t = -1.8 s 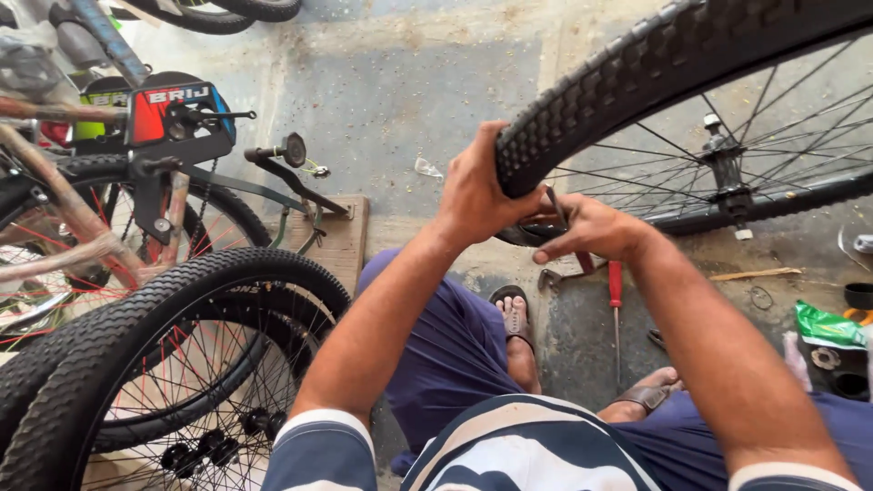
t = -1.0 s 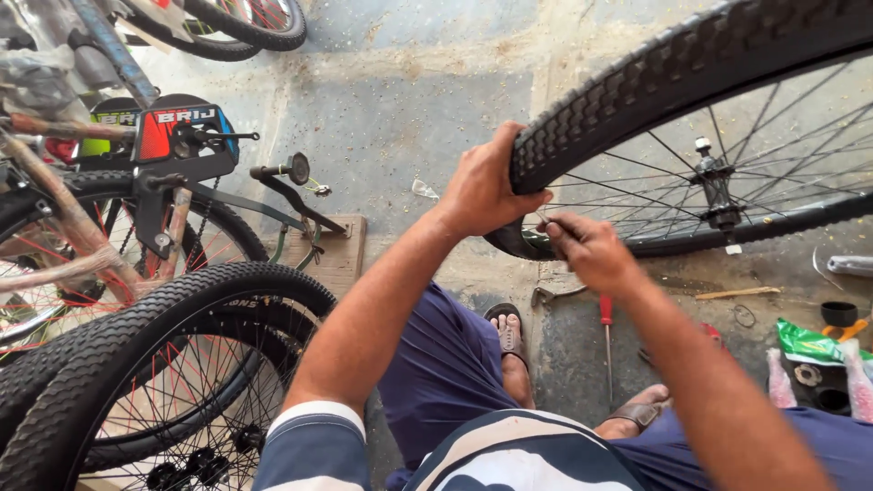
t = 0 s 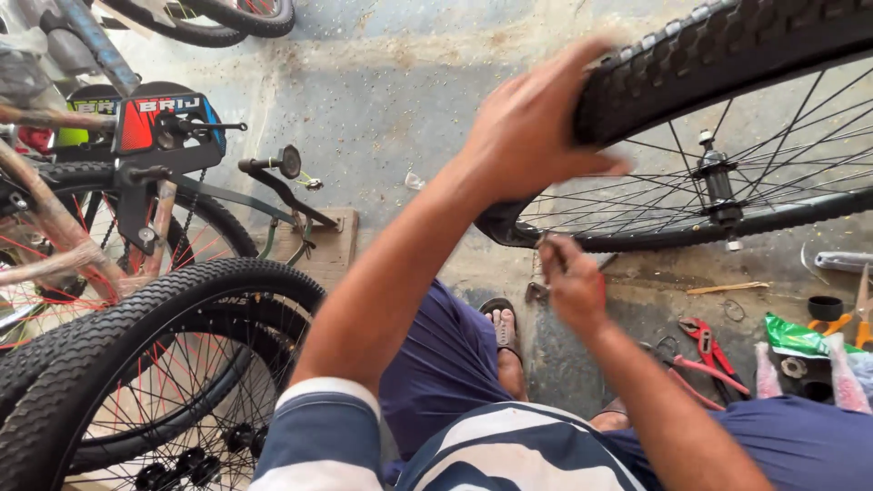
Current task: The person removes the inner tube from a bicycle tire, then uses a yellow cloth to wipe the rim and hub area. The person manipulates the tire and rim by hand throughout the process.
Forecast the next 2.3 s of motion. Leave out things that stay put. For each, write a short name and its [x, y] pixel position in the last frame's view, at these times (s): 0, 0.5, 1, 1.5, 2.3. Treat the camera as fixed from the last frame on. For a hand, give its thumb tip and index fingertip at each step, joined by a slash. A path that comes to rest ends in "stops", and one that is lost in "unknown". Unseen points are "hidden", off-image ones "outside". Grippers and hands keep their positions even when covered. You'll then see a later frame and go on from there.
black spoked bicycle wheel with knobby tire: [715, 175] [732, 169] [770, 191] [790, 197] [822, 158]
thin red metal tire lever: [573, 269] [547, 213] [484, 237] [526, 197] hidden
left hand: [622, 164]/[601, 39] [578, 182]/[555, 102] [607, 191]/[635, 114] [643, 184]/[667, 134] [656, 88]/[639, 49]
right hand: [544, 249]/[541, 248] [533, 214]/[531, 228] [545, 188]/[519, 184] [565, 170]/[541, 170] [536, 215]/[551, 196]

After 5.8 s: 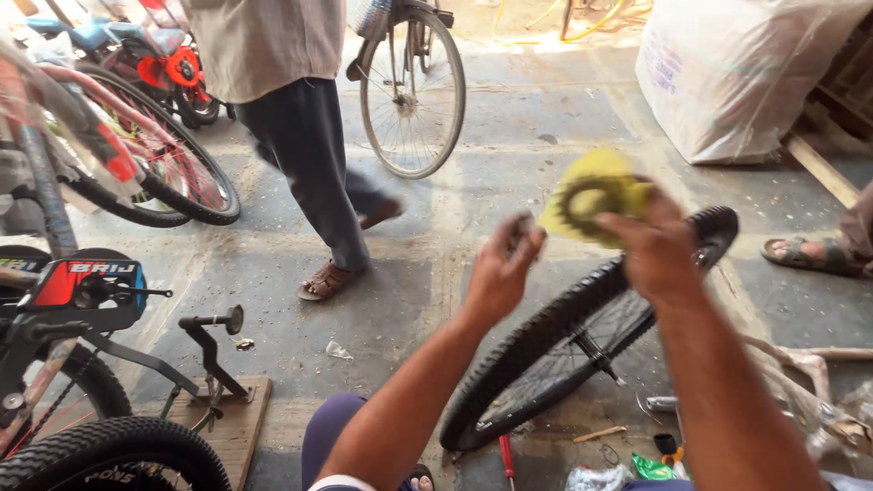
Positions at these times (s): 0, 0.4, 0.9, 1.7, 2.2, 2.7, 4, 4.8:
black spoked bicycle wheel with knobby tire: [589, 334] [589, 334] [589, 334] [589, 334] [590, 331] [581, 318] [590, 324] [588, 323]
bronze freewheel sprocket: [595, 205] [560, 213] [557, 233] [563, 220] [633, 200] [628, 400] [595, 374] [599, 373]
yellow plastic wrapper: [589, 195] [561, 205] [555, 226] [552, 197] [562, 294] [531, 263] [532, 278] [534, 280]
left hand: [539, 232]/[527, 215] [531, 209]/[545, 201] [521, 185]/[549, 197] [515, 175]/[521, 185] [581, 324]/[559, 273] [552, 295]/[545, 254] [560, 308]/[554, 258] [561, 311]/[555, 261]
right hand: [604, 218]/[609, 189] [571, 208]/[566, 202] [566, 207]/[561, 213] [548, 234]/[555, 217] [683, 202]/[637, 182] [606, 399]/[629, 380] [570, 380]/[617, 357] [571, 379]/[622, 356]

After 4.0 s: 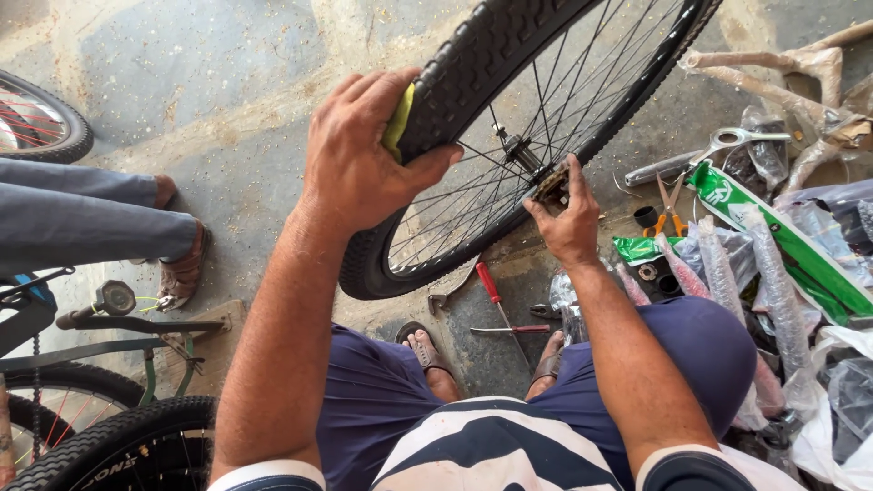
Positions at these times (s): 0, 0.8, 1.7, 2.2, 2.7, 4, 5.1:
black spoked bicycle wheel with knobby tire: [518, 143] [517, 143] [522, 138] [523, 142] [528, 147] [524, 149] [533, 153]
bronze freewheel sprocket: [551, 183] [556, 179] [556, 185] [558, 184] [560, 186] [563, 187] [570, 192]
yellow plastic wrapper: [400, 120] [407, 121] [418, 117] [418, 121] [425, 121] [435, 120] [454, 124]
left hand: [459, 152]/[423, 70] [462, 155]/[427, 75] [467, 156]/[433, 68] [468, 156]/[434, 67] [475, 157]/[445, 72] [482, 159]/[453, 73] [499, 164]/[471, 78]
right hand: [523, 200]/[574, 152] [524, 198]/[580, 149] [532, 195]/[582, 152] [530, 198]/[583, 148] [526, 207]/[576, 160] [551, 197]/[590, 171] [559, 197]/[597, 165]

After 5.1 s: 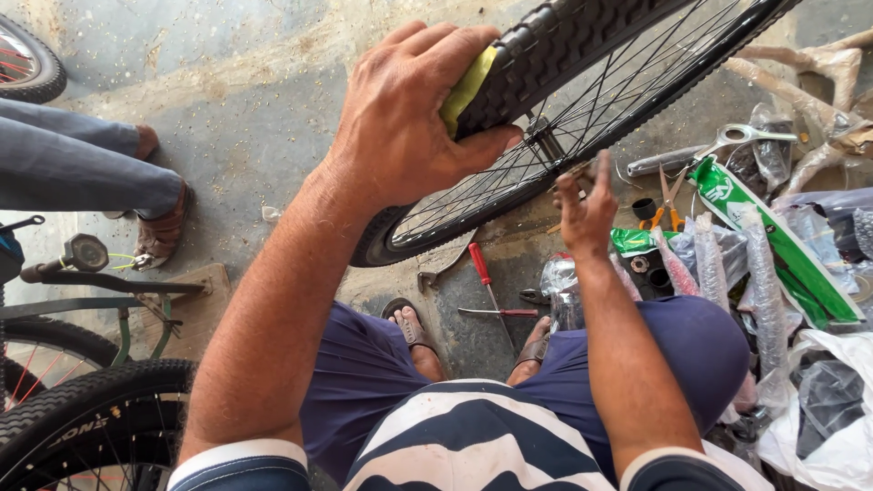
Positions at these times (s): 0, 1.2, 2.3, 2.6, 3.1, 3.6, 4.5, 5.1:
yellow plastic wrapper: [468, 87] [472, 80] [478, 76] [478, 76] [486, 75] [491, 73] stops
left hand: [512, 137]/[492, 36] [511, 130]/[498, 23] [518, 129]/[502, 17] [516, 131]/[501, 18] [523, 127]/[513, 23] [529, 126]/[520, 23] [524, 125]/[518, 22] [525, 120]/[517, 22]
right hand: [562, 180]/[603, 151] [552, 187]/[604, 158] [533, 189]/[601, 149] [542, 187]/[609, 143] [553, 181]/[594, 153] [580, 170]/[584, 162] [544, 184]/[606, 156] [551, 180]/[604, 153]

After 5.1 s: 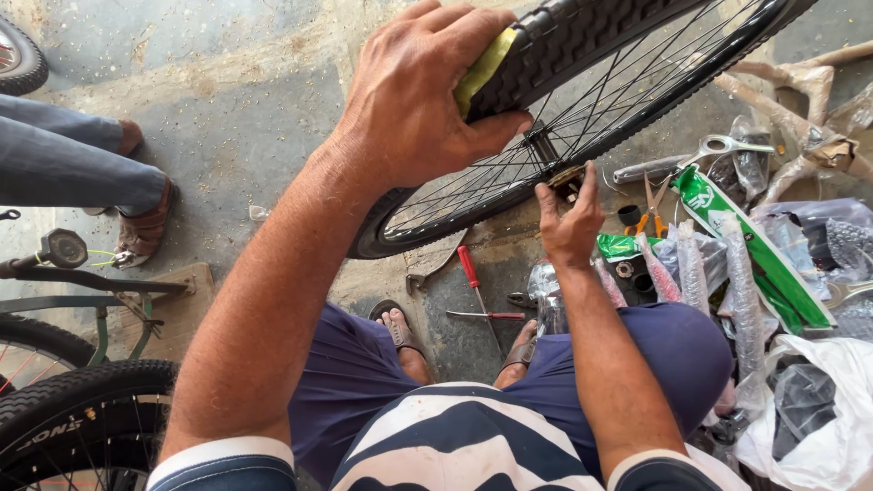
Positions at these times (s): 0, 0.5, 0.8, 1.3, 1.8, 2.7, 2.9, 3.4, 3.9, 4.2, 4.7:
left hand: [516, 121]/[509, 25] [515, 125]/[509, 26] [515, 121]/[511, 22] [503, 116]/[507, 6] [510, 117]/[519, 6] [514, 109]/[517, 9] [521, 111]/[515, 23] [521, 116]/[512, 20] [523, 115]/[518, 20] [525, 117]/[519, 17] [510, 114]/[513, 7]
right hand: [539, 184]/[590, 159] [541, 186]/[584, 164] [560, 176]/[572, 174] [536, 187]/[588, 161] [556, 177]/[576, 172] [535, 187]/[595, 152] [542, 187]/[594, 152] [525, 185]/[597, 153] [556, 177]/[580, 168] [538, 190]/[596, 159] [534, 188]/[588, 158]

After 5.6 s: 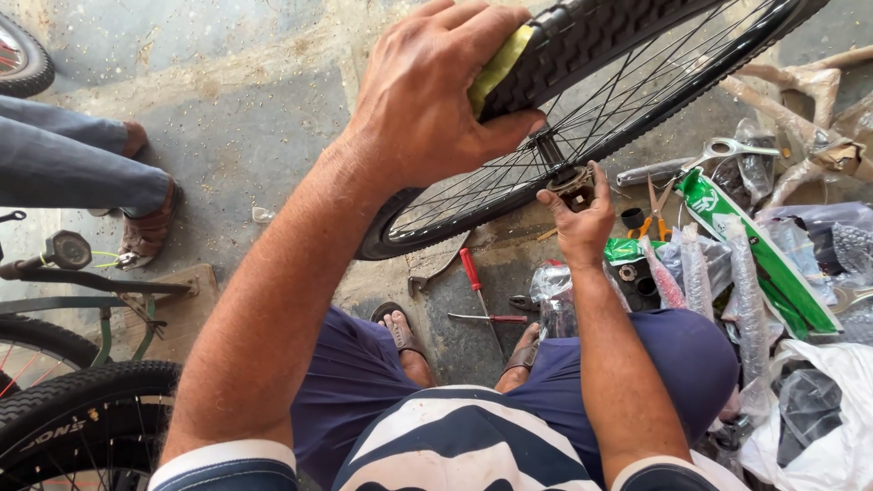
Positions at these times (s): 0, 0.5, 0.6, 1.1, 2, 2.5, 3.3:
black spoked bicycle wheel with knobby tire: [548, 132] [547, 136] [548, 138] [549, 137] [549, 134] [551, 134] [512, 147]
bronze freewheel sprocket: [572, 181] [569, 181] [569, 182] [567, 180] [570, 178] [570, 179] [549, 182]
yellow plastic wrapper: [498, 67] [495, 60] [496, 56] [505, 51] [508, 53] [511, 56] [316, 27]
left hand: [526, 121]/[521, 25] [516, 118]/[519, 12] [523, 113]/[520, 6] [533, 113]/[532, 4] [531, 113]/outside [531, 111]/[538, 1] [384, 54]/[359, 16]
right hand: [539, 195]/[589, 165] [537, 197]/[588, 160] [540, 197]/[596, 160] [534, 194]/[598, 153] [563, 179]/[584, 177] [539, 191]/[604, 157] [592, 163]/[556, 172]

